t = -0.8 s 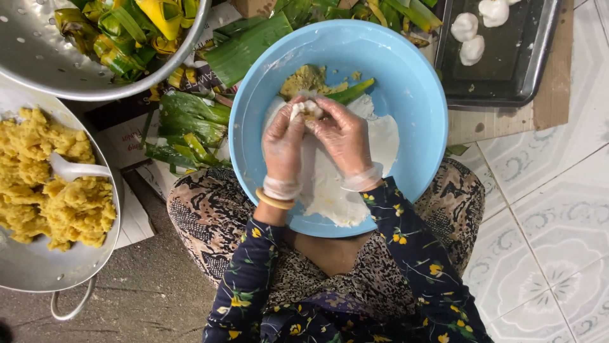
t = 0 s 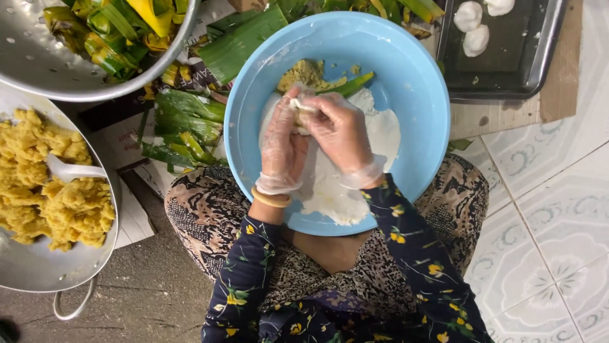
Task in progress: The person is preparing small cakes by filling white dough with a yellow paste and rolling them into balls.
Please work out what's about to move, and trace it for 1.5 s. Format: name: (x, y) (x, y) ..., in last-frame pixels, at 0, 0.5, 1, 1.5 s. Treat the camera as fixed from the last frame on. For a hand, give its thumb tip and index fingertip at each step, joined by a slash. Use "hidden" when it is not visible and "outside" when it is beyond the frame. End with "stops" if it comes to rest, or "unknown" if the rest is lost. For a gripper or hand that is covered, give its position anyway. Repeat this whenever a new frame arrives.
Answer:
left hand: (288, 108)/(293, 87) (295, 110)/(300, 85) (290, 108)/(298, 99) (305, 110)/(303, 96)
right hand: (305, 115)/(302, 102) (307, 121)/(307, 105) (308, 123)/(308, 113) (312, 123)/(310, 110)

